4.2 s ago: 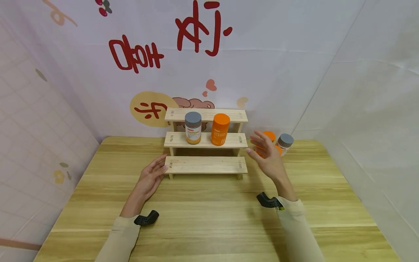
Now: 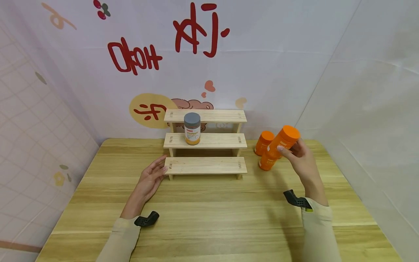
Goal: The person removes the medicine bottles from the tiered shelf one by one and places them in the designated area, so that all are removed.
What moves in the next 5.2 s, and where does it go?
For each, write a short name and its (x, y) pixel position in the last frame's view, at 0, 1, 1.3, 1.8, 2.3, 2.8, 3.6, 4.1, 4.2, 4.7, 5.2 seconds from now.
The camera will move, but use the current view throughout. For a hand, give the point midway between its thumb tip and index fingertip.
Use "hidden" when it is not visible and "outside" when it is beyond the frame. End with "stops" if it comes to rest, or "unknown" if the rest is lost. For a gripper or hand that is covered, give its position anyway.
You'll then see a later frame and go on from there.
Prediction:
large orange medicine bottle: (283, 142) (300, 149) (297, 155) (291, 160) stops
right hand: (282, 140) (299, 148) (296, 154) (290, 160) (290, 159) (293, 156) (299, 143) (286, 140) (283, 140) (265, 143) (242, 143)

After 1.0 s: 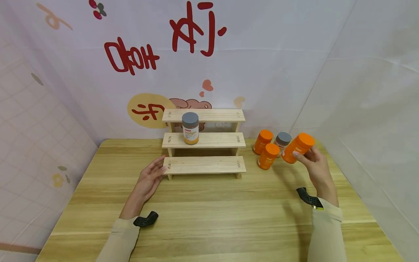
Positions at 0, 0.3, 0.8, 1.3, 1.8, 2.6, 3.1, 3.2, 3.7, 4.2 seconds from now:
large orange medicine bottle: (298, 148) (296, 153) (290, 158) stops
right hand: (298, 147) (295, 153) (289, 159) (289, 157) (292, 154) (297, 142) (285, 139) (281, 139) (263, 141) (241, 142)

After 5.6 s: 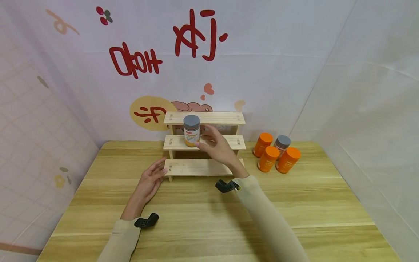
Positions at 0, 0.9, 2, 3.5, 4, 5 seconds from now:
white medicine bottle with gray cap: (192, 131) (191, 131) (204, 139) (242, 149) (254, 155) (272, 172)
right hand: (198, 134) (187, 130) (199, 138) (239, 150) (251, 155) (269, 172)

